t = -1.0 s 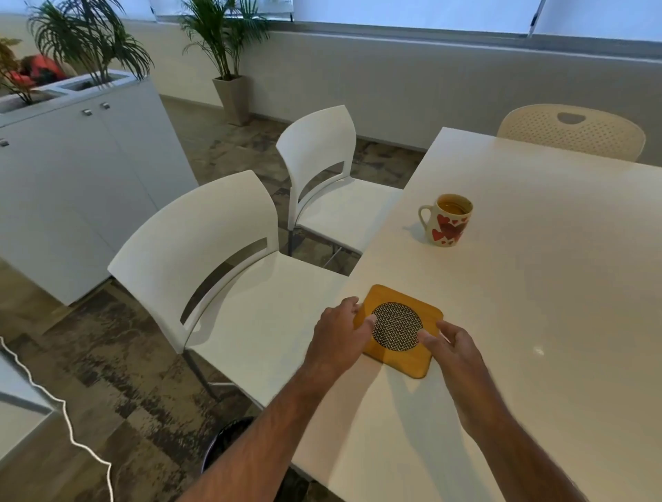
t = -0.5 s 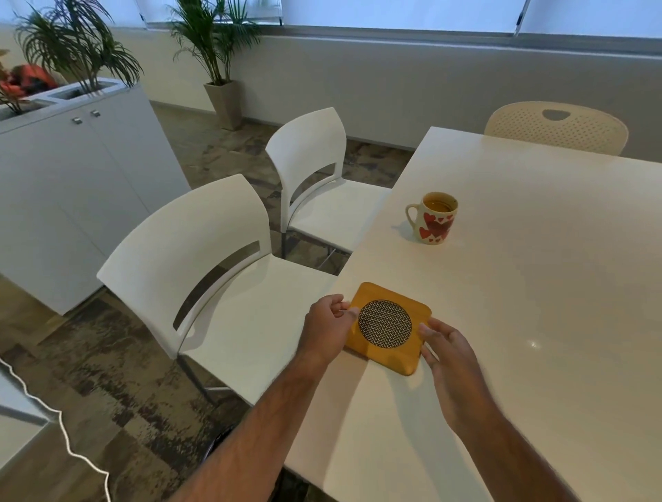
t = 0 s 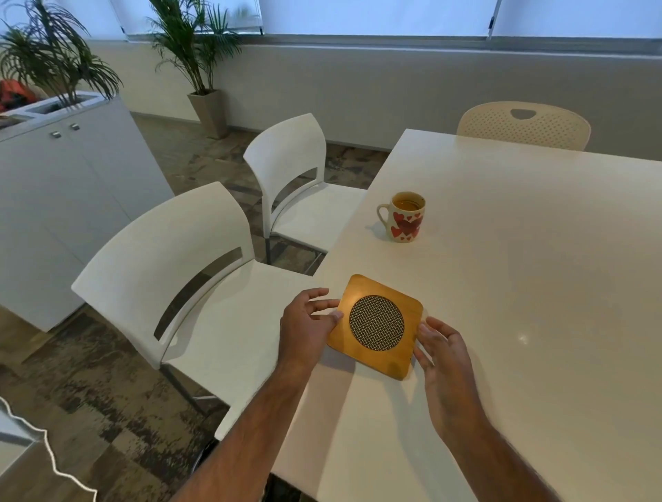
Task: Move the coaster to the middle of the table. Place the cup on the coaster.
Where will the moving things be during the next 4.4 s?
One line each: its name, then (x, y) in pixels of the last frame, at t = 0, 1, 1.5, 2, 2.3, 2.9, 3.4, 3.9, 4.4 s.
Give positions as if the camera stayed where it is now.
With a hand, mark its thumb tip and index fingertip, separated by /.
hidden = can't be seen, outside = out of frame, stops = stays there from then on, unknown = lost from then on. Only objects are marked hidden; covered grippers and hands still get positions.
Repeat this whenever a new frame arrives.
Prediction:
square wooden coaster with mesh center: (375, 324) (549, 376) (617, 420) (615, 432) (612, 434) (600, 433) (603, 439) stops
left hand: (341, 312)/(327, 290) (516, 364)/(497, 333) (582, 406)/(562, 370) (587, 422)/(561, 380) (585, 426)/(560, 382) (584, 424)/(563, 388) (547, 383)/(545, 373) (454, 310)/(456, 301) (398, 243)/(391, 233)
right hand: (419, 325)/(423, 318) (656, 410)/(652, 390) outside outside outside outside outside (549, 346)/(560, 321) (451, 268)/(467, 249)

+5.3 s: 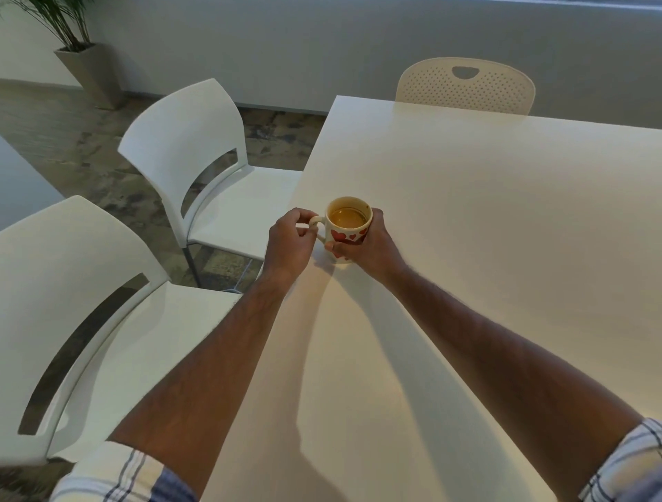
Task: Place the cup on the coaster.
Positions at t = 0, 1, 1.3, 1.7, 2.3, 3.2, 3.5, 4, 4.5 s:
white mug with red hearts: (348, 228) (398, 235) (444, 251) (523, 291) (637, 368) outside outside outside outside
left hand: (313, 225)/(313, 215) (364, 228)/(361, 221) (406, 242)/(404, 232) (486, 280)/(484, 271) (592, 355)/(586, 342) (645, 468)/(651, 463) (653, 494)/(655, 486) outside outside
right hand: (325, 247)/(357, 211) (379, 253)/(408, 215) (425, 269)/(456, 226) (508, 315)/(541, 264) (641, 410)/outside outside outside outside outside

